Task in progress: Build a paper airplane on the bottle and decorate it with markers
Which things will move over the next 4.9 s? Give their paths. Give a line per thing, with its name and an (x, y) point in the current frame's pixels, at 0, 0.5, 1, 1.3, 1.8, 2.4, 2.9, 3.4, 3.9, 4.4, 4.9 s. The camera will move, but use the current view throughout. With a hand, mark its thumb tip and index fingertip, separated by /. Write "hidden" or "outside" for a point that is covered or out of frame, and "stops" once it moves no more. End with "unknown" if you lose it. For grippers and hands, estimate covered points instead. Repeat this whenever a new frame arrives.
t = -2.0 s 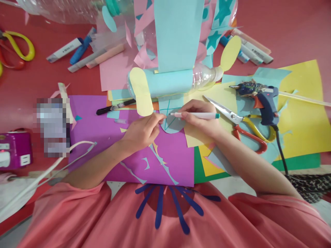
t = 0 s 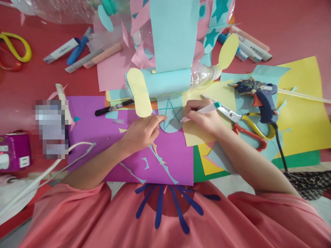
white marker with teal end: (200, 112) (202, 113) (206, 109) (197, 110) (180, 114) (183, 116) (194, 116) (203, 116) (204, 115) (195, 104) (190, 105)
left hand: (155, 124)/(164, 120) (155, 125)/(164, 120) (155, 124)/(164, 122) (156, 126)/(164, 127) stops
right hand: (186, 116)/(192, 121) (187, 118)/(192, 123) (192, 113)/(195, 119) (181, 104)/(180, 112) (170, 116)/(165, 114) (173, 118)/(167, 117) (180, 120)/(179, 123) (189, 121)/(193, 126) (189, 120)/(193, 125) (185, 102)/(183, 104) (179, 105)/(177, 104)

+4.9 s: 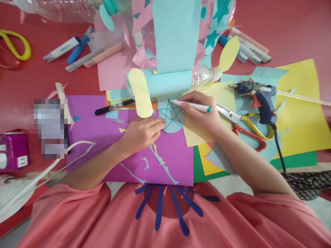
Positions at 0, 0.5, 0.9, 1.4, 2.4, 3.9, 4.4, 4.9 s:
right hand: (180, 105)/(178, 105) (179, 111)/(176, 113) (182, 105)/(180, 105) (180, 109)/(177, 110) (181, 108)/(179, 110) (186, 104)/(184, 109) (182, 107)/(181, 111) (185, 106)/(183, 110)

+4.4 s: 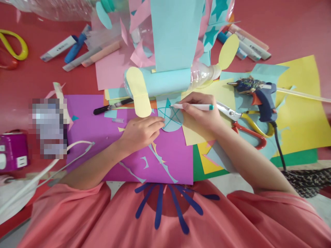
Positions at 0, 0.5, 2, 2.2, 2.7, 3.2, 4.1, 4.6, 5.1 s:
white marker with teal end: (192, 107) (194, 105) (198, 103) (195, 106) (188, 111) (188, 115) (189, 110) (189, 113) (192, 109)
right hand: (181, 106)/(180, 110) (183, 104)/(182, 108) (189, 99)/(187, 106) (182, 103)/(182, 107) (177, 111)/(177, 112) (176, 115)/(177, 117) (179, 110)/(179, 111) (175, 114)/(178, 117) (179, 108)/(181, 110)

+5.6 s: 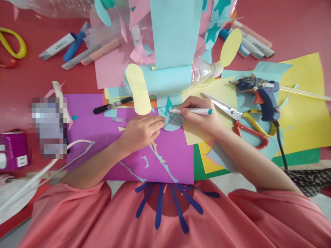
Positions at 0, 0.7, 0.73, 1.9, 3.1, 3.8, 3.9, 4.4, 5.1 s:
white marker with teal end: (191, 111) (193, 109) (193, 109) (196, 107) (192, 113) (198, 108) (196, 109) (193, 111) (196, 109)

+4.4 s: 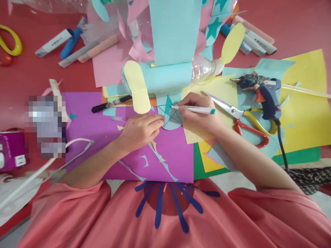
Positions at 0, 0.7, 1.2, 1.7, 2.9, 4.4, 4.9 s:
right hand: (179, 110)/(179, 111) (180, 109)/(182, 111) (179, 108)/(181, 111) (178, 113)/(181, 116) (178, 113)/(183, 117) (182, 106)/(186, 110) (182, 110)/(184, 113)

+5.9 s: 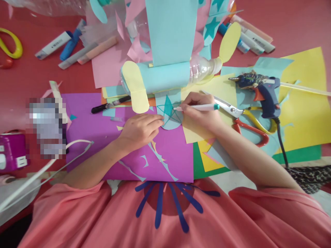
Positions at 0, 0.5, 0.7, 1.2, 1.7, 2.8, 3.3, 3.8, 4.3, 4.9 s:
white marker with teal end: (196, 107) (199, 108) (198, 107) (197, 109) (198, 108) (187, 117) (196, 114) (188, 118) (187, 117) (186, 122)
left hand: (157, 123)/(162, 125) (156, 123)/(163, 125) (156, 124)/(163, 125) (156, 123)/(162, 125) (157, 123)/(162, 125) (158, 122)/(163, 118) (157, 122)/(161, 114) stops
right hand: (181, 108)/(185, 112) (181, 109)/(187, 114) (181, 107)/(188, 111) (181, 109)/(188, 114) (180, 109)/(189, 114) (172, 117)/(175, 118) (177, 110)/(182, 114) (171, 118)/(173, 118) (172, 117)/(174, 118) (170, 122)/(174, 126)

